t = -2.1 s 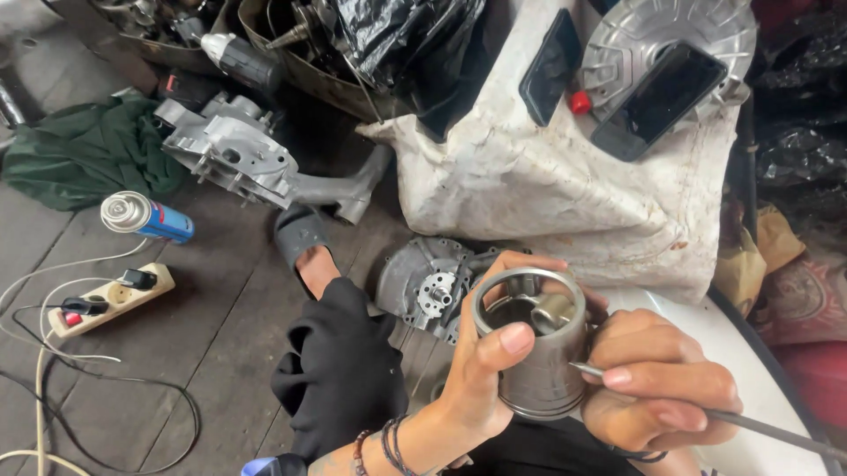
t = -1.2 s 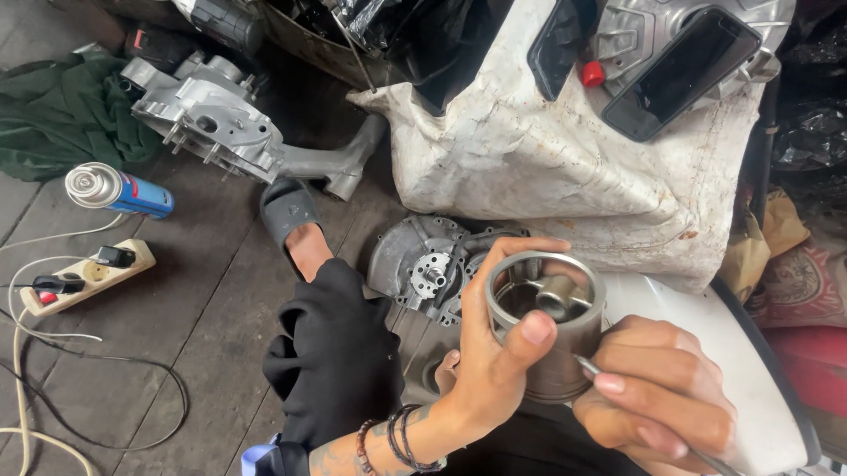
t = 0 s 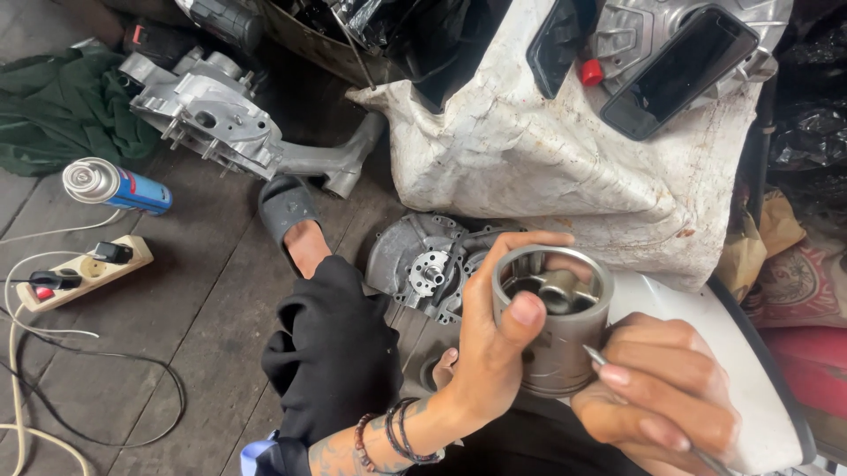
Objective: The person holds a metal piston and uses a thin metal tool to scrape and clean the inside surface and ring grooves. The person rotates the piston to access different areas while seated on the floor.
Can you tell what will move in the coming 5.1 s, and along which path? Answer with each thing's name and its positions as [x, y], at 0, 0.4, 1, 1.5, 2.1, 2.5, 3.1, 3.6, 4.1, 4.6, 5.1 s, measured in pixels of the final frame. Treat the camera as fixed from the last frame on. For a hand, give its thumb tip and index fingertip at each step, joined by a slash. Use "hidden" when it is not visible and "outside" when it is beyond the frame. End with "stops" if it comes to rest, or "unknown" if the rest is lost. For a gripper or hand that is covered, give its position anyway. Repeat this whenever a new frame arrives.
metal piston: [553, 319] [555, 329] [545, 333] [537, 326] [538, 324] [538, 327] stops
thin metal scraping rod: [664, 420] [697, 425] [734, 399] [719, 407] [723, 409] [703, 424] [689, 429] [722, 404] [708, 429] [728, 409] [729, 404]
left hand: [533, 304]/[562, 240] [543, 316]/[593, 258] [509, 318]/[583, 257] [505, 324]/[565, 252] [509, 324]/[565, 254] [505, 326]/[574, 257] [510, 326]/[570, 257] [511, 325]/[569, 255] [512, 334]/[575, 267] stops
right hand: [596, 356]/[635, 376] [662, 404]/[647, 375] [714, 388]/[656, 366] [694, 396]/[650, 361] [697, 394]/[651, 358] [660, 391]/[631, 371] [666, 417]/[632, 374] [694, 384]/[655, 359] [647, 407]/[631, 379] [706, 401]/[658, 369] [705, 392]/[664, 358]

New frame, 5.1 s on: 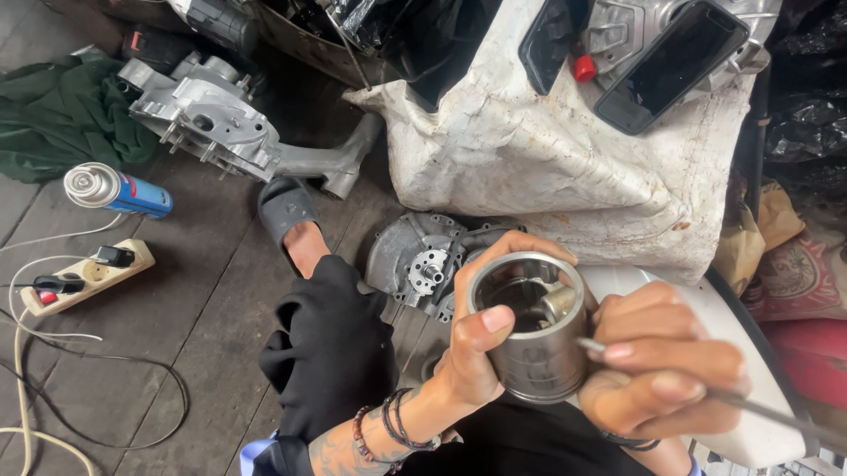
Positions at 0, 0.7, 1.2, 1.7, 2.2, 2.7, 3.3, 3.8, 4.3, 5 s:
thin metal scraping rod: [715, 393] [725, 390] [686, 409] [701, 402] [687, 412] [716, 389] [713, 399] [673, 419] [693, 407] [684, 410]
right hand: [690, 382]/[652, 349] [698, 380]/[681, 367] [632, 396]/[601, 361] [669, 386]/[629, 354] [629, 386]/[607, 361] [653, 358]/[653, 355] [673, 360]/[651, 346] [611, 391]/[600, 374] [656, 377]/[634, 362] [647, 399]/[616, 362]

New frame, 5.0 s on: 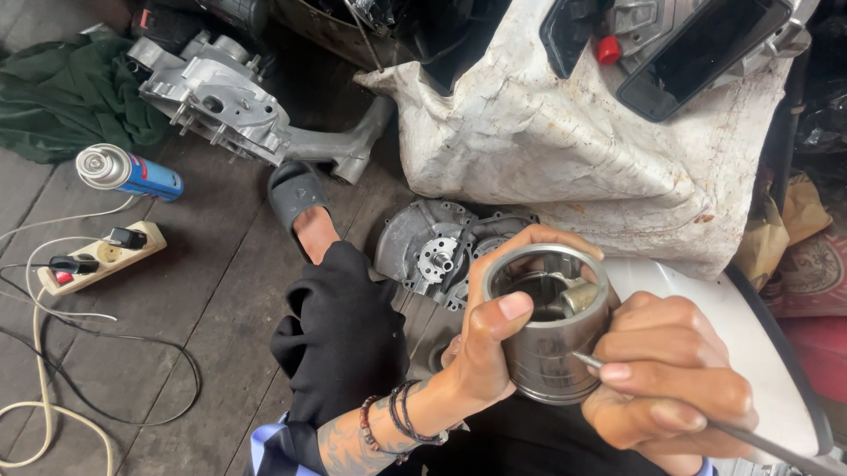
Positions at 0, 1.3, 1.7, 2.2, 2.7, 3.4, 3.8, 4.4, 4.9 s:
metal piston: [549, 323] [557, 345] [553, 336] [547, 333] [552, 336] [555, 344] [553, 333] [547, 322] [542, 320]
thin metal scraping rod: [708, 422] [752, 371] [736, 387] [649, 438] [641, 458] [719, 428] [826, 356] [754, 374] [729, 409]
left hand: [520, 316]/[590, 257] [509, 315]/[623, 289] [514, 330]/[609, 275] [509, 330]/[601, 273] [518, 328]/[605, 277] [514, 311]/[616, 277] [528, 316]/[599, 254] [542, 323]/[583, 243] [548, 333]/[575, 244]
right hand: [668, 409]/[635, 367] [815, 454]/[783, 385] [765, 473]/[684, 371] [575, 408]/[610, 442] [589, 449]/[590, 418] outside/[734, 439] [824, 356]/[806, 298] [724, 373]/[682, 350] [682, 390]/[653, 372]

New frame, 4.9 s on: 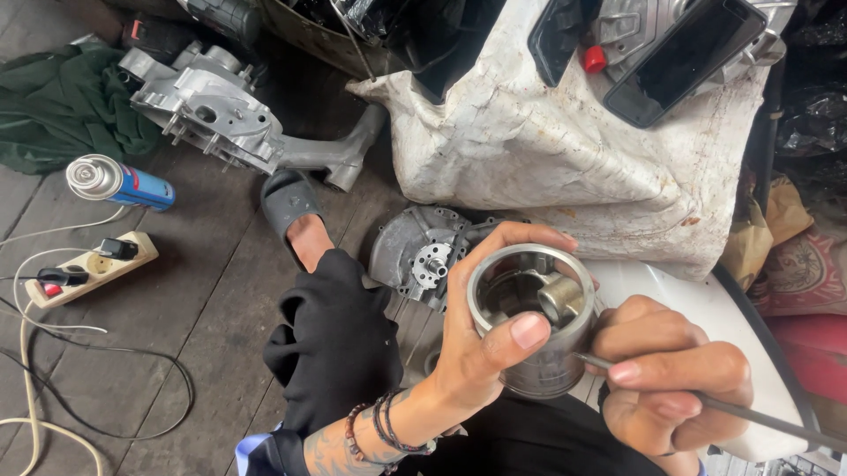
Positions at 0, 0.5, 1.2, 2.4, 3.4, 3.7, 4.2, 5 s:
metal piston: [533, 320] [533, 315] [534, 314] [540, 322] [527, 289] [549, 285] [538, 297] [542, 302]
thin metal scraping rod: [715, 403] [710, 405] [703, 406] [724, 368] [665, 349] [665, 316] [661, 299] [658, 318]
left hand: [538, 333]/[564, 246] [541, 323]/[565, 242] [539, 322]/[563, 244] [543, 331]/[574, 258] [578, 343]/[518, 218] [589, 333]/[558, 208] [593, 344]/[534, 223] [579, 336]/[547, 232]
right hand: [670, 386]/[643, 370] [662, 374]/[650, 355] [638, 367]/[639, 361] [680, 332]/[643, 317] [651, 323]/[642, 328] [676, 335]/[651, 305] [693, 317]/[647, 287] [691, 310]/[642, 311]

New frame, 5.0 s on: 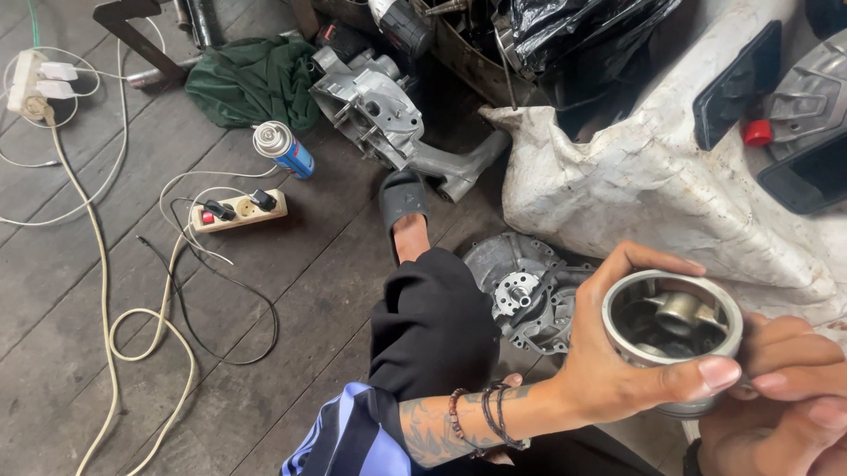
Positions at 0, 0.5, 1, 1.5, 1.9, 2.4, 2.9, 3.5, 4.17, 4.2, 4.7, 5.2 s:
metal piston: [674, 337] [671, 343] [669, 342] [652, 330] [647, 330] [651, 329] [651, 331] [653, 331] [657, 324] [659, 324] stops
thin metal scraping rod: [794, 403] [784, 420] [788, 422] [814, 407] [827, 408] outside outside outside [842, 460] outside outside outside
left hand: [714, 375]/[691, 276] [709, 380]/[692, 281] [704, 374]/[688, 279] [640, 311]/[660, 265] [632, 307]/[669, 263] [648, 337]/[658, 274] [648, 341]/[656, 276] [668, 354]/[645, 277] [685, 350]/[642, 266] [687, 350]/[643, 265] [688, 353]/[637, 267] [697, 352]/[645, 268]
right hand: [840, 403]/[773, 391] [839, 438]/[760, 402] [814, 426]/[753, 394] [742, 373]/[705, 362] [770, 368]/[723, 355] [784, 408]/[749, 394] [752, 415]/[751, 402] [768, 413]/[759, 396] [746, 400]/[743, 386] [753, 391]/[748, 380] [687, 392]/[714, 401] [760, 396]/[741, 384]

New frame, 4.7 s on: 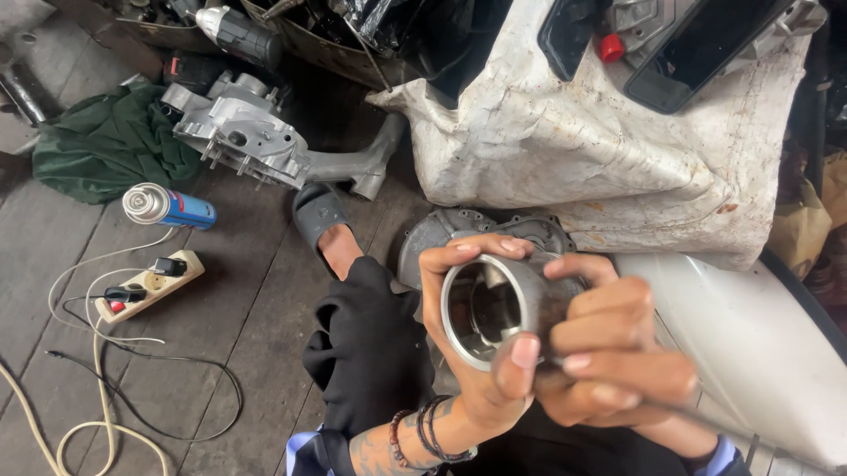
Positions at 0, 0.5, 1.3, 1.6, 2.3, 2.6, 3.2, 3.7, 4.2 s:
metal piston: [507, 312] [514, 310] [509, 309] [511, 308] [511, 310] [517, 311] [519, 319] [518, 324] [517, 329]
thin metal scraping rod: [688, 415] [706, 381] [690, 407] [695, 392] [687, 411] [697, 383] [686, 429] [707, 377] [707, 374]
left hand: [533, 338]/[479, 251] [542, 333]/[489, 248] [531, 338]/[476, 250] [533, 336]/[481, 247] [536, 335]/[479, 251] [540, 339]/[486, 252] [539, 355]/[485, 260] [531, 363]/[492, 266] [533, 367]/[497, 270]
right hand: [561, 361]/[586, 362] [620, 347]/[611, 332] [571, 344]/[596, 356] [592, 343]/[608, 342] [572, 357]/[597, 357] [623, 344]/[626, 330] [584, 377]/[605, 381] [629, 333]/[636, 337] [626, 332]/[634, 340]

